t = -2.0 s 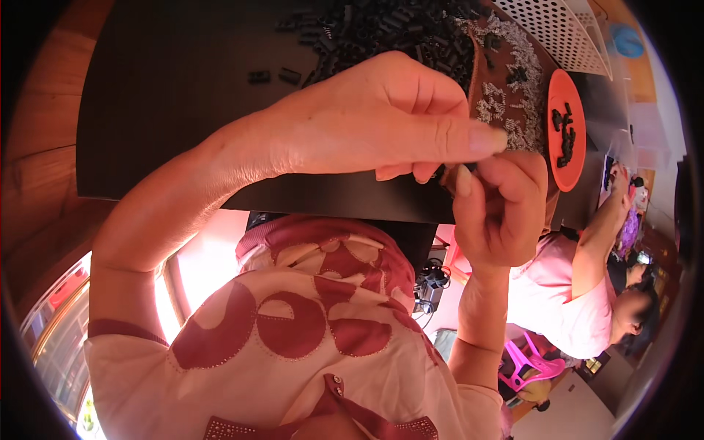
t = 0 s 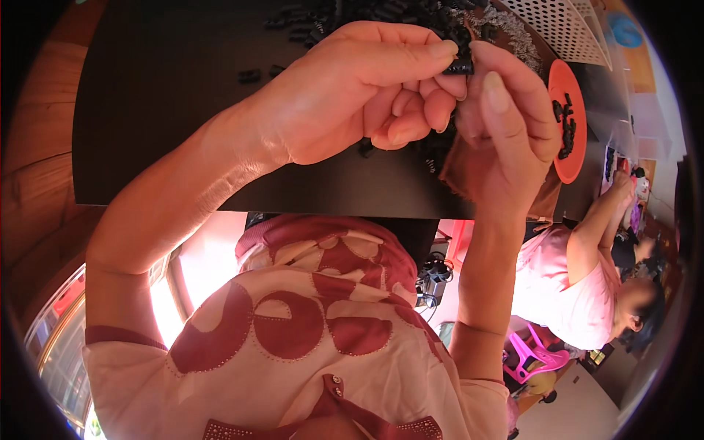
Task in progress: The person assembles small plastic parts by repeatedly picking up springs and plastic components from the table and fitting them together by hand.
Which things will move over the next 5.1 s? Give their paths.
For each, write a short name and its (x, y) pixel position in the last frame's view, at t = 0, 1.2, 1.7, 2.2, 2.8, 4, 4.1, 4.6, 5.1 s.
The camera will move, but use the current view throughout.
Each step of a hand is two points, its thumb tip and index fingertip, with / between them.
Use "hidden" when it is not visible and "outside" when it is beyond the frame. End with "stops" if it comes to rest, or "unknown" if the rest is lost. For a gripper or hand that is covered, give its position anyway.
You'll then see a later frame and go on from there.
black plastic housing: (459, 67) hidden hidden (446, 76) (458, 90) (462, 110) (463, 111) (460, 116) (456, 118)
black plastic plunger: hidden hidden (435, 96) (474, 96) (481, 107) (466, 116) (468, 116) (468, 125) (466, 132)
left hand: (441, 33)/(455, 86) outside outside/(421, 1) (448, 46)/(448, 81) (454, 54)/(447, 95) (471, 87)/(454, 115) (472, 82)/(458, 113) (469, 81)/(455, 118) (469, 83)/(452, 121)
right hand: (498, 81)/(481, 42) (427, 114)/(433, 104) (437, 107)/(447, 102) (475, 111)/(485, 101) (481, 128)/(498, 115) (464, 125)/(481, 126) (462, 123)/(482, 124) (457, 139)/(480, 128) (450, 141)/(478, 132)

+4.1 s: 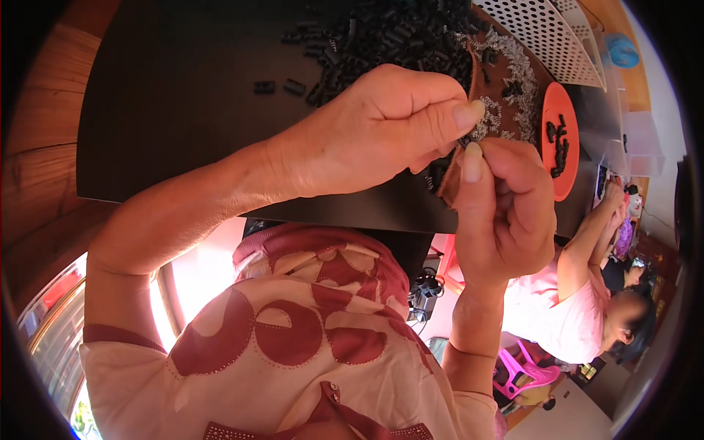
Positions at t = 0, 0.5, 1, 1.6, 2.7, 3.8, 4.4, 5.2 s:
black plastic housing: (463, 139) (461, 144) (456, 146) (463, 149) (465, 179) hidden hidden hidden
black plastic plunger: (468, 144) (467, 153) (465, 158) (468, 162) (460, 192) hidden hidden hidden
black plastic housing: hidden hidden hidden hidden hidden hidden (420, 162) (468, 151)
left hand: (473, 114)/(459, 140) (471, 113)/(456, 145) (471, 115)/(453, 148) (479, 120)/(439, 157) (486, 142)/(448, 181) outside/(391, 71) outside/(406, 43) (474, 127)/(465, 135)
right hand: (462, 150)/(480, 152) (456, 165)/(478, 156) (450, 166)/(476, 158) (457, 171)/(468, 164) (433, 187)/(469, 152) (569, 146)/(568, 146) (427, 174)/(434, 154) (465, 156)/(489, 132)

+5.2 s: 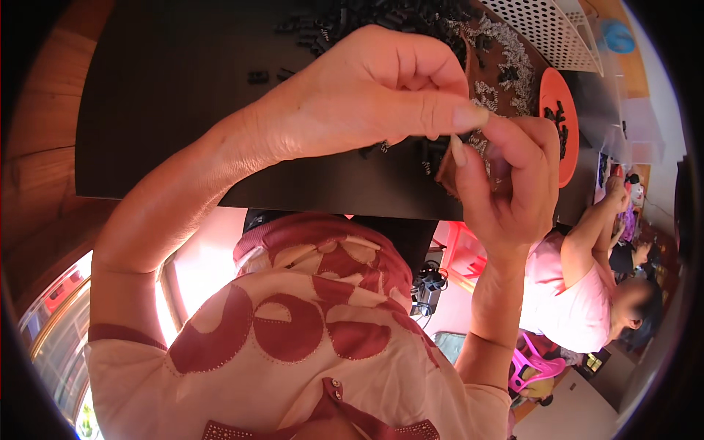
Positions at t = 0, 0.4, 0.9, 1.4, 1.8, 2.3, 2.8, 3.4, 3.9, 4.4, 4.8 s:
black plastic housing: (464, 133) (465, 114) (464, 111) (463, 68) (448, 68) (448, 65) hidden hidden hidden hidden (455, 72)
left hand: (467, 104)/(459, 113) (469, 136)/(465, 127) (463, 74)/(444, 109) (455, 53)/(457, 73) (439, 54)/(445, 63) (433, 54)/(441, 65) unknown
right hand: (461, 137)/(483, 109) (458, 131)/(479, 94) (472, 122)/(483, 105) (512, 130)/(509, 121) (501, 132)/(491, 118) (507, 124)/(497, 106) (508, 121)/(500, 107) (511, 112)/(507, 103) (505, 111)/(502, 100) (507, 111)/(506, 107) (503, 110)/(502, 103)

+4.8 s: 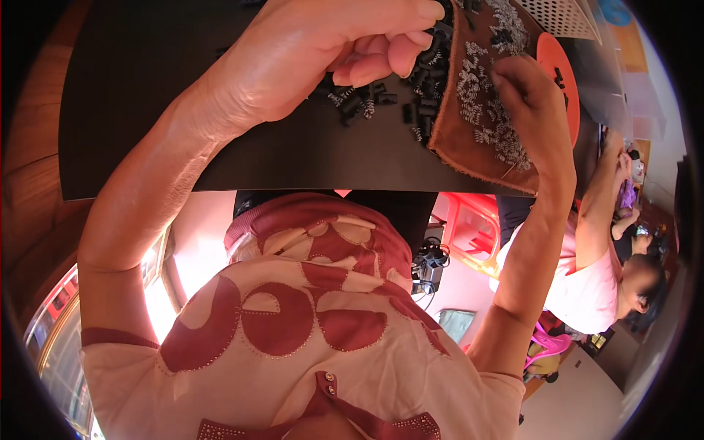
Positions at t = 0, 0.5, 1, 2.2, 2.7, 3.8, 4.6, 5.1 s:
black plastic housing: (442, 29) (443, 30) (446, 32) (442, 47) (446, 33) (429, 2) hidden hidden
small metal spring: hidden hidden (494, 66) (461, 52) (461, 40) outside hidden hidden
left hand: (414, 9)/(421, 30) (414, 9)/(423, 29) (419, 5)/(425, 29) (442, 24)/(433, 49) (426, 13)/(426, 42) outside/(426, 17) outside outside
right hand: (501, 75)/(499, 67) (503, 82)/(503, 75) (508, 81)/(505, 73) (485, 71)/(490, 69) (480, 49)/(482, 46) (444, 7)/(448, 8) (416, 101)/(419, 92) (393, 92)/(401, 86)

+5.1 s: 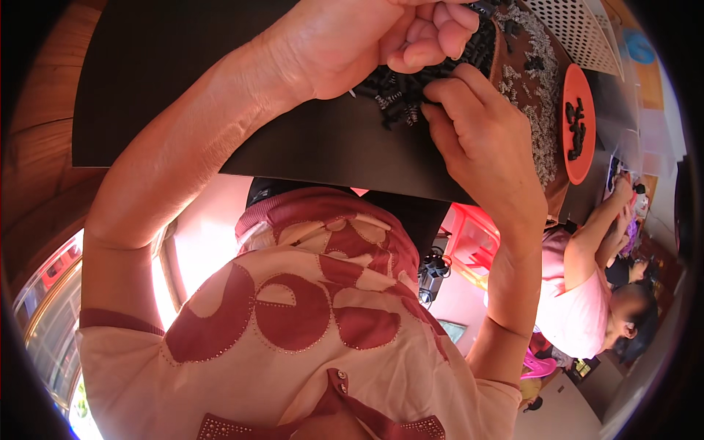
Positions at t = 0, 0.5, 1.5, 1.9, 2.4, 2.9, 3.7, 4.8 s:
black plastic housing: hidden (491, 31) (501, 65) (498, 69) (496, 78) (495, 87) (499, 96) (495, 96)
black plastic plunger: (425, 99) (488, 103) (512, 87) (518, 96) (510, 94) (501, 101) (507, 111) (500, 115)
left hand: outside/(461, 13) outside/(480, 23) (492, 26)/(491, 57) (494, 39)/(491, 68) (501, 43)/(483, 73) (520, 47)/(473, 85) (524, 60)/(475, 96) (521, 60)/(466, 90)
right hand: (433, 104)/(442, 100) (482, 116)/(494, 108) (509, 108)/(524, 89) (520, 112)/(534, 103) (510, 119)/(526, 104) (498, 124)/(515, 105) (494, 126)/(514, 112) (487, 121)/(512, 108)

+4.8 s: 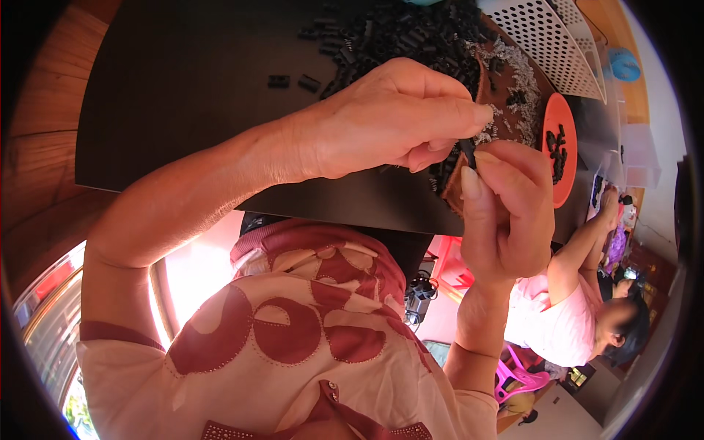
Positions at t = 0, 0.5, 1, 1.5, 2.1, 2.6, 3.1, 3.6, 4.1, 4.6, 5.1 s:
black plastic housing: (466, 146) (464, 153) (466, 164) (469, 166) (468, 149) (466, 170) (480, 164) hidden hidden hidden hidden
black plastic plunger: (471, 161) (467, 166) (469, 176) (469, 178) (461, 169) (461, 177) (475, 174) hidden hidden hidden hidden
black plastic housing: hidden hidden hidden hidden hidden hidden hidden hidden hidden (401, 142) (472, 136)
left hand: (493, 111)/(441, 142) (490, 117)/(448, 151) (492, 132)/(444, 161) (503, 130)/(456, 168) (490, 103)/(460, 154) (485, 140)/(443, 165) (486, 139)/(446, 167) (461, 50)/(440, 111) (420, 12)/(424, 60) (441, 16)/(441, 68) (482, 36)/(471, 91)
right hand: (460, 166)/(481, 155) (454, 170)/(473, 163) (454, 181)/(478, 175) (460, 171)/(485, 130) (444, 165)/(478, 135) (435, 172)/(477, 165) (450, 172)/(482, 157) (568, 157)/(561, 160) (448, 159)/(448, 148) (407, 147)/(421, 145) (467, 145)/(479, 139)

